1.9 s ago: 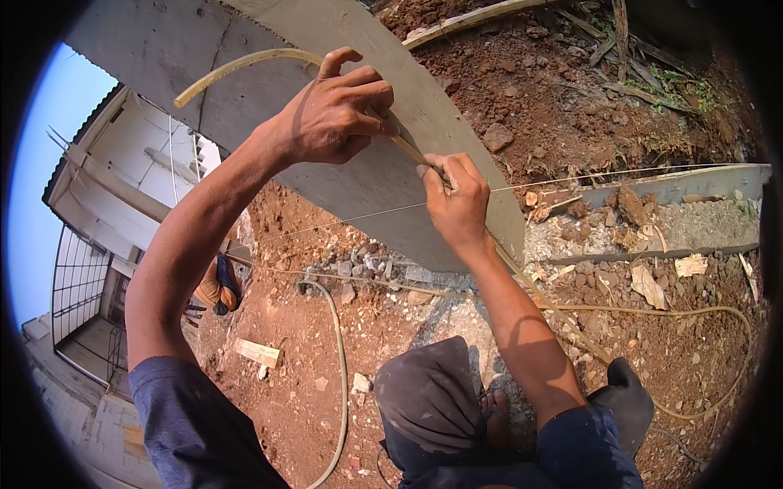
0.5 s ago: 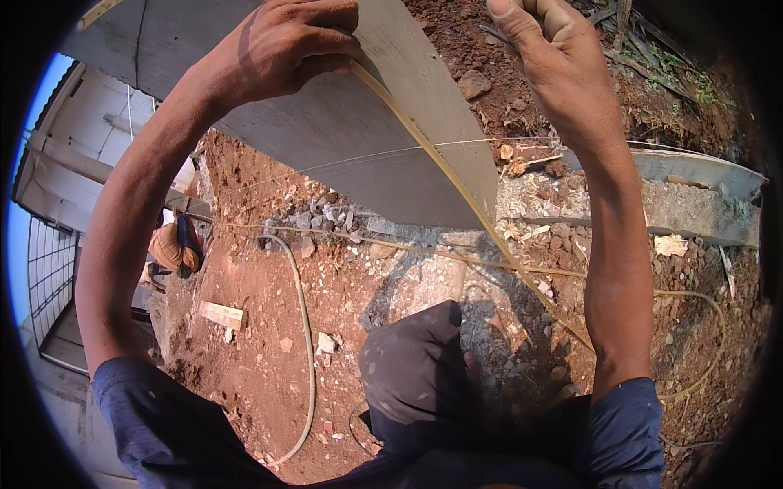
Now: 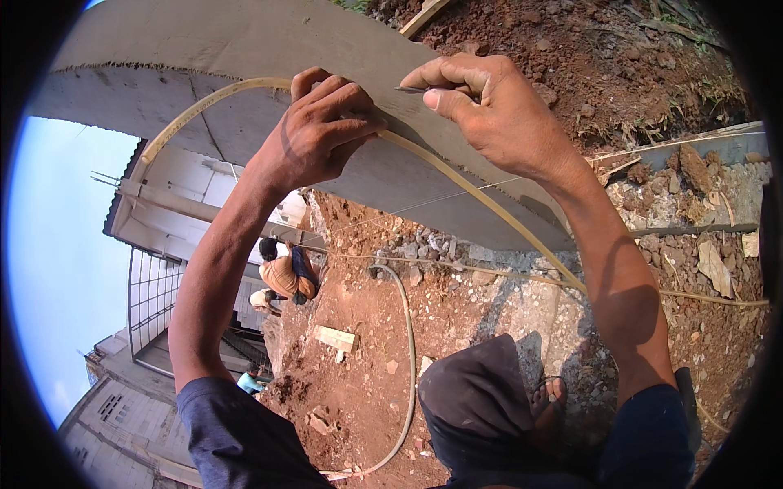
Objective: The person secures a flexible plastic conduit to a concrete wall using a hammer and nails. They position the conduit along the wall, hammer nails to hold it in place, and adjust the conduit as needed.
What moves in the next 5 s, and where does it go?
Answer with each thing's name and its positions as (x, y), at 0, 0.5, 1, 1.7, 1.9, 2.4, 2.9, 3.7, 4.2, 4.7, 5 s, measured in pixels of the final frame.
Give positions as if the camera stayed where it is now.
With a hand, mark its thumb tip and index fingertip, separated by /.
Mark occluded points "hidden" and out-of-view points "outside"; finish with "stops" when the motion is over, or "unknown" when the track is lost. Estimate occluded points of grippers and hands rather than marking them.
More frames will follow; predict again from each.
long yellowish translucent hose: (410, 147) (403, 146) (388, 143) stops
steel nail: (412, 89) (439, 79) (433, 92) (427, 111) (422, 107) (413, 103) (409, 106) (410, 108) (414, 116) stops
left hand: (367, 141)/(383, 128) (364, 140)/(371, 129) stops
right hand: (430, 92)/(416, 81) (417, 92)/(407, 93) (407, 100)/(411, 100) (407, 122)/(405, 125) (398, 119)/(401, 117) (390, 117)/(393, 114) (390, 120)/(392, 123) (391, 122)/(392, 122) (394, 127)/(400, 123) stops

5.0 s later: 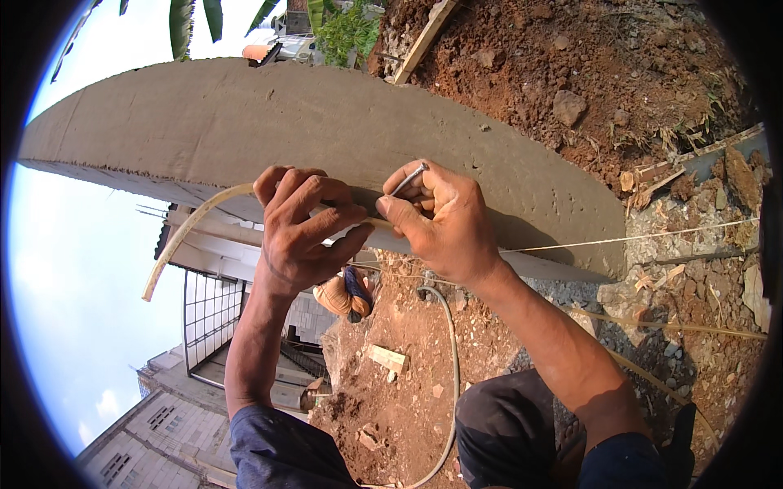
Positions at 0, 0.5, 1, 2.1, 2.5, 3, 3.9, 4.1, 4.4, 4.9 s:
long yellowish translucent hose: (382, 224) (383, 225) (386, 222) (394, 229) (395, 226) (393, 227) (370, 258) (326, 311) (299, 326) (372, 372)
steel nail: (407, 180) (413, 167) (412, 173) (419, 162) (408, 171) (409, 164) (403, 254) (399, 307) (421, 317) (469, 240)
left hand: (360, 228)/(364, 214) (362, 231)/(361, 217) (363, 228)/(362, 216) (367, 234)/(366, 222) (365, 227)/(366, 216) (364, 227)/(365, 216) (336, 247)/(321, 242) (253, 258)/(238, 294) (161, 269)/(126, 342) (255, 348)/(283, 338)
right hand: (384, 199)/(390, 196) (385, 188)/(391, 185) (386, 193)/(391, 193) (393, 173)/(398, 172) (384, 191)/(388, 191) (384, 183)/(390, 183) (409, 275)/(429, 274) (404, 323)/(427, 321) (421, 337)/(444, 334) (447, 260)/(464, 252)

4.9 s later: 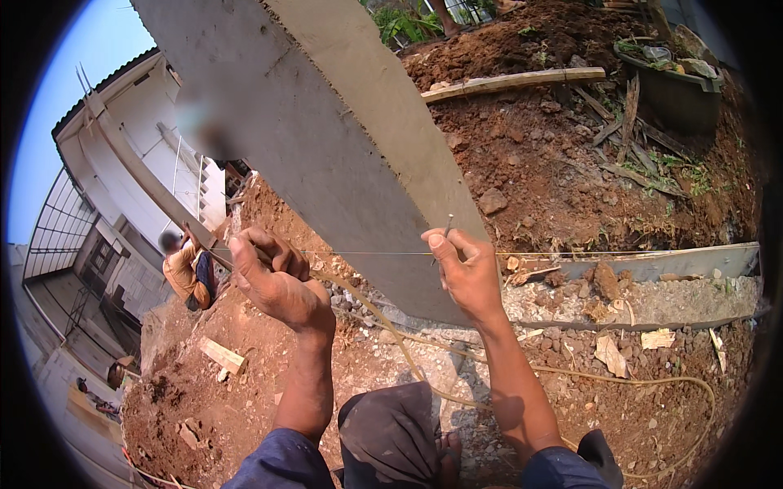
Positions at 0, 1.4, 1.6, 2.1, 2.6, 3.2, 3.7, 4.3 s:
long yellowish translucent hose: (361, 297) (391, 334) (388, 340) (394, 326) (464, 313) hidden hidden hidden
steel nail: (445, 232) (443, 170) (435, 174) (433, 167) (525, 66) hidden hidden hidden
left hand: (231, 239)/(270, 242) (327, 296)/(346, 302) (319, 300)/(338, 306) (326, 293)/(348, 300) (455, 384)/(471, 392) unknown
right hand: (431, 237)/(431, 242) (432, 164)/(441, 166) (422, 172)/(430, 171) (416, 171)/(427, 166) (516, 58)/(519, 63) unknown

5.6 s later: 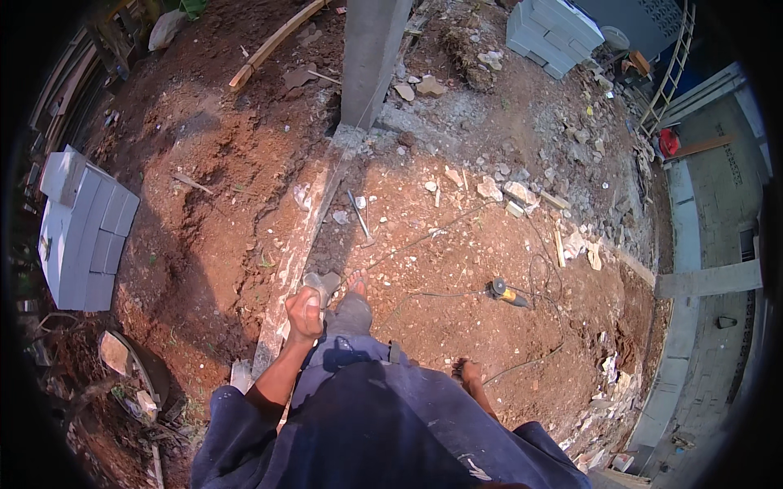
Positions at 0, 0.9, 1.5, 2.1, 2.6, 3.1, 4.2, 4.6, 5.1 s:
long yellowish translucent hose: (325, 306) hidden hidden hidden outside (452, 4) (415, 64) (426, 106) (433, 105)
left hand: (313, 302)/(316, 303) (442, 81)/(439, 92) (501, 12)/(501, 21) outside outside outside (440, 40)/(436, 43) (420, 52)/(415, 56) (418, 55)/(413, 58)
right hand: (461, 358)/(455, 363) (524, 171)/(519, 177) (535, 153)/(531, 160) (521, 52)/(519, 62) (466, 12)/(466, 19) outside/(436, 6) (410, 72)/(405, 74) (398, 87)/(392, 88) (400, 85)/(398, 84)

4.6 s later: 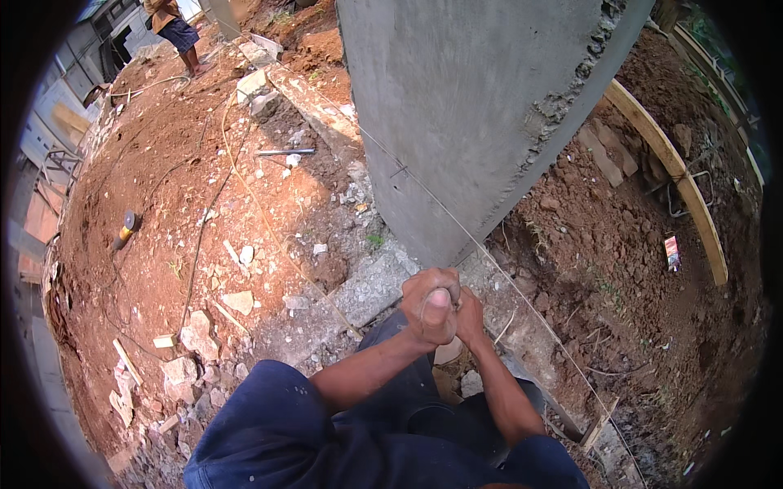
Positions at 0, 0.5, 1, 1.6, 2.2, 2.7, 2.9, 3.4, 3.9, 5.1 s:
long yellowish translucent hose: (263, 214) (242, 212) (241, 211) (241, 218) (461, 230) (459, 219) (461, 222) (447, 290) (469, 284) (500, 187)
left hand: (439, 294)/(451, 293) (437, 286)/(445, 283) (466, 289)/(474, 288) (473, 321)/(475, 317) (487, 153)/(487, 184) (468, 121)/(477, 161) (481, 128)/(485, 161) (468, 247)/(459, 269) (490, 272)/(470, 271) (582, 97)/(556, 81)
right hand: (443, 303)/(446, 291) (429, 288)/(434, 286) (445, 291)/(450, 293) (455, 271)/(465, 260) (446, 247)/(446, 242) (442, 242)/(442, 237) (441, 245)/(441, 239) (431, 286)/(437, 272) (463, 278)/(463, 266) (493, 286)/(483, 283)

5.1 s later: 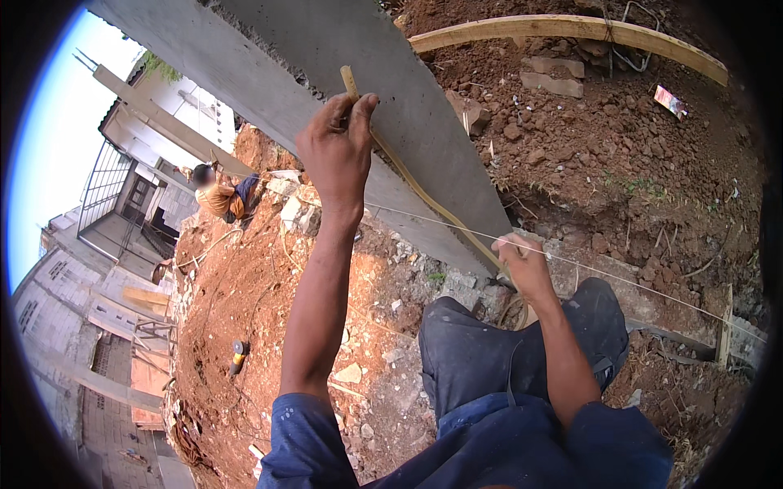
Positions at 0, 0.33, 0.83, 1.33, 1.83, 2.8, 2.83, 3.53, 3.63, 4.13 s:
long yellowish translucent hose: (410, 181) (415, 163) (408, 153) (404, 157) (396, 153) (423, 189) (422, 191) (419, 190) (424, 191) (411, 181)
left hand: (370, 101)/(358, 107) (359, 100)/(340, 110) (360, 94)/(341, 105) (355, 94)/(335, 100) (356, 107)/(335, 95) (354, 137)/(376, 128) (349, 137)/(372, 127) (363, 137)/(373, 129) (365, 136)/(374, 128) (369, 141)/(372, 133)
right hand: (495, 252)/(493, 255) (465, 288)/(464, 290) (428, 186)/(431, 174) (428, 190)/(432, 179) (419, 192)/(430, 189) (549, 353)/(543, 367) (545, 358)/(541, 371) (549, 332)/(552, 331) (534, 299)/(533, 293) (459, 241)/(462, 230)

